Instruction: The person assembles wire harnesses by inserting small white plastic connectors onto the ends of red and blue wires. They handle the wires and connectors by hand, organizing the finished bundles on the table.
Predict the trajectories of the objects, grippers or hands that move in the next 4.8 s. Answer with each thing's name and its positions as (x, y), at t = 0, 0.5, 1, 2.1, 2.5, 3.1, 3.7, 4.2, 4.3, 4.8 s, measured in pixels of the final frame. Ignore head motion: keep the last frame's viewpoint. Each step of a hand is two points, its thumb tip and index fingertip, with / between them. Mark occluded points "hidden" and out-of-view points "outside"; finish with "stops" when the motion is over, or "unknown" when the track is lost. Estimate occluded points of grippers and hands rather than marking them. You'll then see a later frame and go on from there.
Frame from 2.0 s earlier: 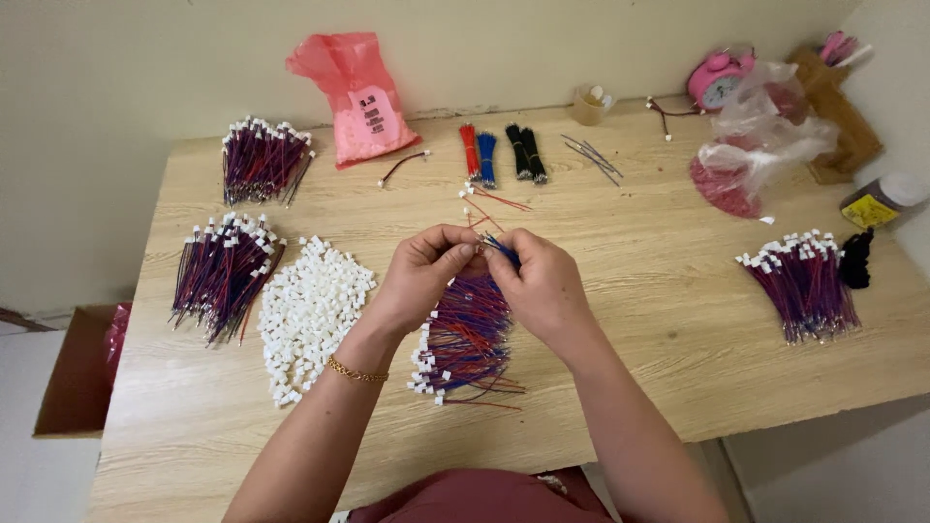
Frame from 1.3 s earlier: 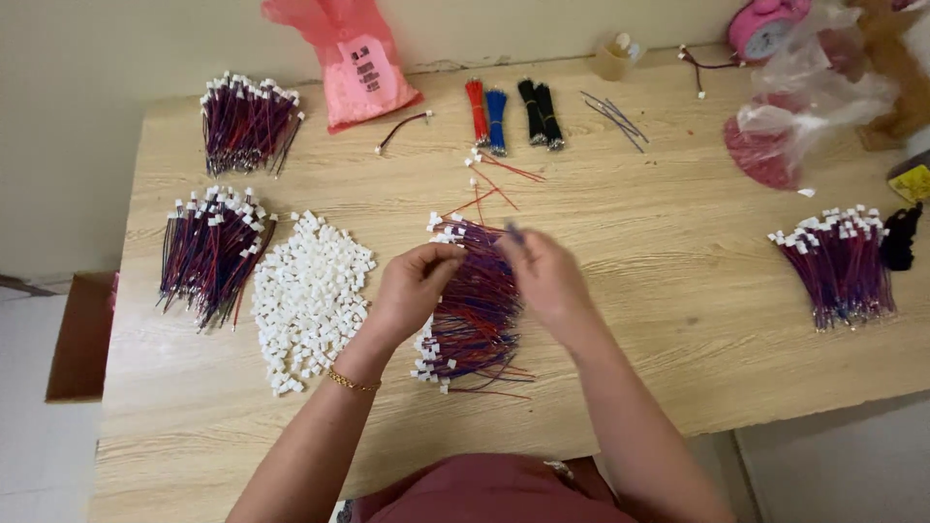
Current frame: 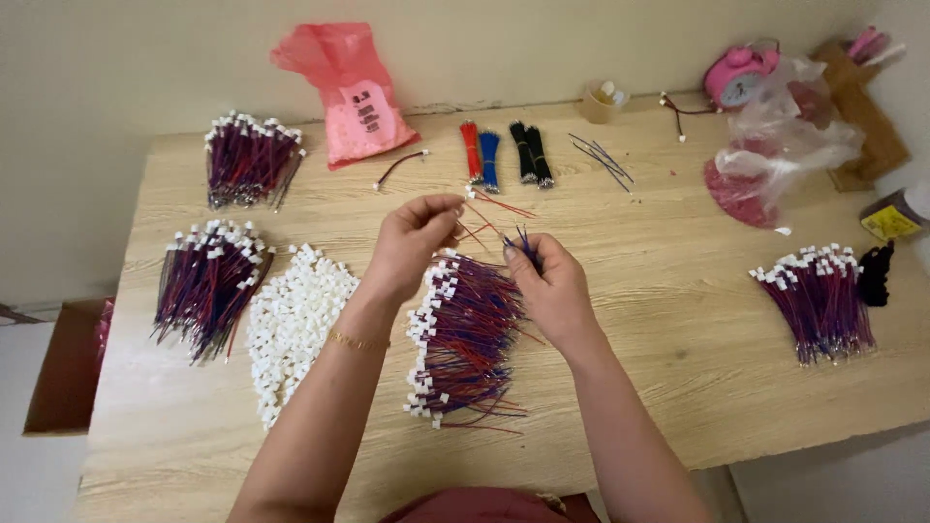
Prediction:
bunch of loose blue wires: (527, 251) (525, 286) (518, 292) (500, 279) (511, 255) (516, 256) (519, 267) (523, 270) (520, 270) (528, 297)
red wire with white connector: (469, 232) (491, 288) (478, 273) hidden hidden hidden hidden hidden hidden hidden
red wire with white connector: (474, 232) (474, 232) (474, 232) (474, 232) (464, 239) (461, 240) (462, 241) (441, 240) (455, 228) (483, 286)
left hand: (456, 218)/(460, 203) (486, 276)/(490, 263) (459, 268)/(464, 252) (416, 256)/(416, 239) (433, 245)/(428, 237) (429, 253)/(434, 249) (440, 268)/(439, 260) (430, 243)/(432, 238) (422, 236)/(427, 228) (463, 278)/(481, 270)
right hand: (511, 251)/(511, 253) (498, 287)/(502, 284) (493, 292)/(496, 291) (490, 283)/(496, 289) (501, 256)/(493, 261) (504, 253)/(503, 257) (510, 268)/(505, 267) (510, 272)/(508, 266) (510, 274)/(507, 269) (501, 297)/(502, 289)

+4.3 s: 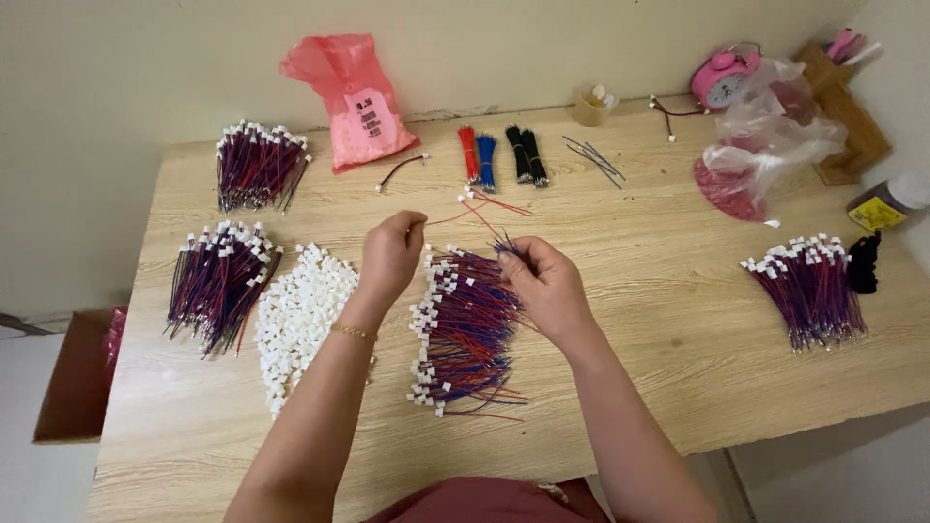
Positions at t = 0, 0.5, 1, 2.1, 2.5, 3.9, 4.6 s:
bunch of loose blue wires: (513, 251) (519, 269) (511, 270) (481, 278) (504, 248) (509, 269) (506, 268)
red wire with white connector: (452, 218) (477, 263) (478, 267) hidden hidden hidden hidden
red wire with white connector: hidden hidden hidden (444, 248) (446, 252) (478, 271) (472, 260)
left hand: (421, 227)/(426, 220) (458, 256)/(475, 249) (457, 256)/(475, 252) (425, 255)/(435, 241) (428, 249)/(431, 239) (473, 271)/(478, 263) (456, 255)/(469, 252)
right hand: (504, 255)/(500, 251) (493, 269)/(494, 262) (490, 267)/(495, 271) (474, 280)/(476, 280) (494, 249)/(487, 262) (486, 270)/(484, 270) (487, 266)/(489, 264)

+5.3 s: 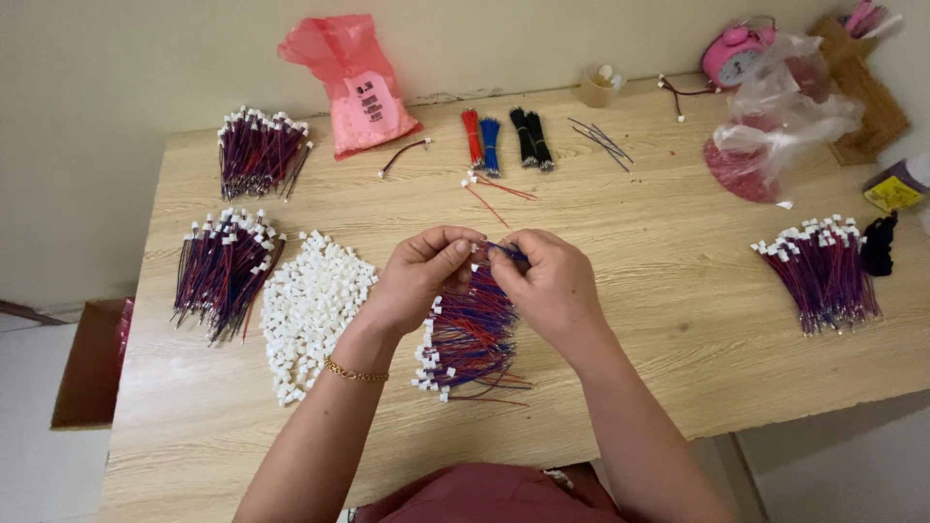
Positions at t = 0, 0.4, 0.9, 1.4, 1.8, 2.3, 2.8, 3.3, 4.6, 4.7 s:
bunch of loose blue wires: (513, 257) (502, 254) (552, 193) (544, 204) (531, 223) (524, 242) (518, 245) (515, 245) (523, 205) (524, 208)
red wire with white connector: (485, 202) (485, 202) (485, 202) (490, 192) (496, 218) (485, 242) (483, 241) (490, 240) hidden hidden
red wire with white connector: (506, 187) (506, 187) (506, 187) (506, 187) (506, 187) (506, 187) (506, 187) (506, 187) (483, 177) (490, 170)
left hand: (466, 243)/(479, 240) (473, 249)/(482, 247) (457, 193)/(456, 181) (465, 189)/(459, 181) (487, 217)/(489, 207) (477, 235)/(481, 230) (468, 234)/(476, 225) (483, 238)/(491, 230) (465, 191)/(466, 186) (463, 189)/(466, 183)
right hand: (494, 251)/(499, 256) (491, 252)/(492, 256) (547, 194)/(540, 199) (525, 203)/(521, 201) (509, 220)/(507, 213) (496, 241)/(496, 237) (497, 246)/(495, 246) (502, 246)/(502, 248) (526, 209)/(517, 207) (526, 212)/(518, 207)

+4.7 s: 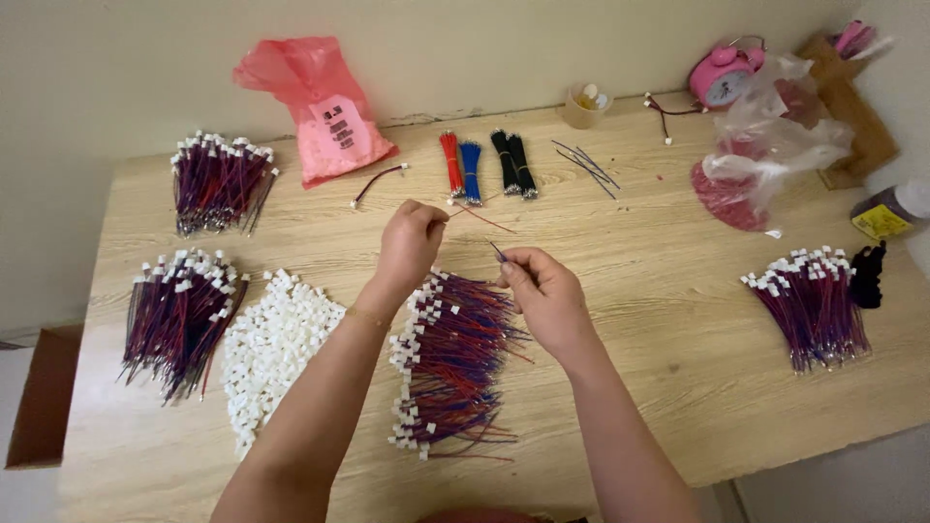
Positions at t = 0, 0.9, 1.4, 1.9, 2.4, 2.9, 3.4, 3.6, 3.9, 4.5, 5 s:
bunch of loose blue wires: (507, 261) (494, 324) (493, 337) (495, 342) (494, 337) (500, 332) (483, 324) (486, 287) (531, 257) (519, 265) (511, 273)
red wire with white connector: (471, 206) (502, 304) (463, 328) (461, 326) (462, 326) (467, 327) (461, 318) (459, 297) hidden hidden hidden
red wire with white connector: (484, 219) (484, 219) (484, 219) (484, 219) (484, 219) (484, 219) (484, 219) (484, 219) (484, 219) (474, 226) (471, 252)
left hand: (442, 227)/(446, 220) (454, 313)/(456, 305) (447, 310)/(454, 295) (446, 315)/(458, 305) (446, 315)/(455, 306) (452, 319)/(462, 306) (454, 313)/(460, 304) (446, 295)/(451, 281) (431, 237)/(434, 223) (450, 210)/(447, 202) (442, 242)/(445, 236)
right hand: (509, 267)/(501, 260) (479, 323)/(479, 317) (478, 334)/(483, 333) (477, 342)/(483, 340) (475, 340)/(481, 338) (478, 330)/(490, 330) (470, 322)/(474, 324) (484, 297)/(478, 299) (527, 267)/(520, 248) (507, 266)/(504, 261) (498, 269)/(496, 269)

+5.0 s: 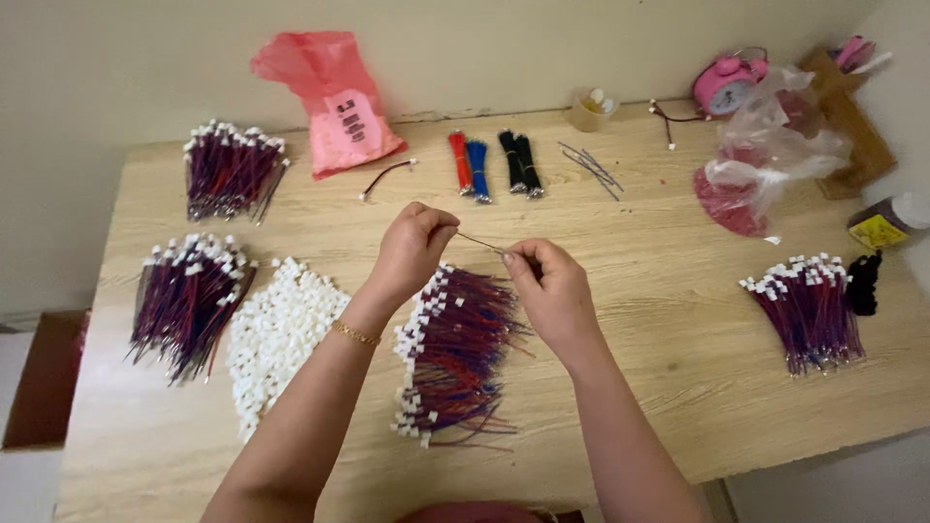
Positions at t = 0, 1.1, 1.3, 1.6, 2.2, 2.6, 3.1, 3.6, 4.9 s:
red wire with white connector: (481, 241) (473, 308) (471, 305) (469, 305) (469, 303) (461, 300) hidden hidden hidden
left hand: (453, 230)/(456, 225) (455, 285)/(472, 278) (454, 284)/(470, 278) (452, 284)/(470, 280) (456, 286)/(469, 280) (453, 287)/(463, 282) (405, 291)/(411, 274) (451, 315)/(435, 282) (424, 308)/(418, 283)
right hand: (509, 254)/(507, 255) (485, 309)/(491, 313) (484, 307)/(490, 311) (484, 307)/(491, 315) (480, 306)/(486, 314) (469, 299)/(471, 304) (483, 294)/(483, 282) (465, 295)/(478, 278) (477, 304)/(486, 286)

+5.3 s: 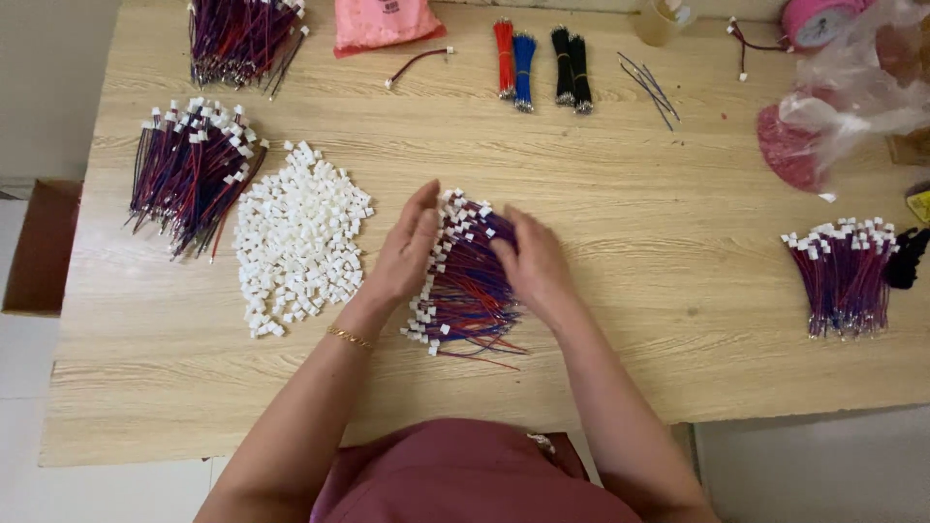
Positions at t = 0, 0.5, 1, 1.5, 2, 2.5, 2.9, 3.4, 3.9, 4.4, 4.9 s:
pile of red and blue wire harnesses: (465, 276) (472, 276) (472, 269) (477, 269) (473, 270) (483, 288) stops
banded bundle of black wires: (580, 73) (580, 73) (580, 73) (576, 68) (598, 91) (479, 170) (467, 257) (506, 245) (524, 248) (514, 247) (490, 232)
left hand: (435, 210)/(438, 183) (474, 354)/(435, 281) (453, 335)/(438, 294) (457, 319)/(432, 272) (443, 316)/(423, 274) (416, 287)/(390, 225) (456, 292)/(467, 244) (512, 296)/(512, 233) (527, 309)/(527, 239) (520, 299)/(517, 236) (493, 284)/(484, 228)
right hand: (490, 247)/(503, 213) (501, 271)/(518, 236) (498, 269)/(507, 238) (581, 90)/(594, 90) (599, 120)/(593, 133) (498, 225)/(499, 220) (513, 292)/(509, 263) (523, 281)/(530, 278) (548, 268)/(550, 271) (534, 279)/(538, 285) (547, 312)/(544, 324)

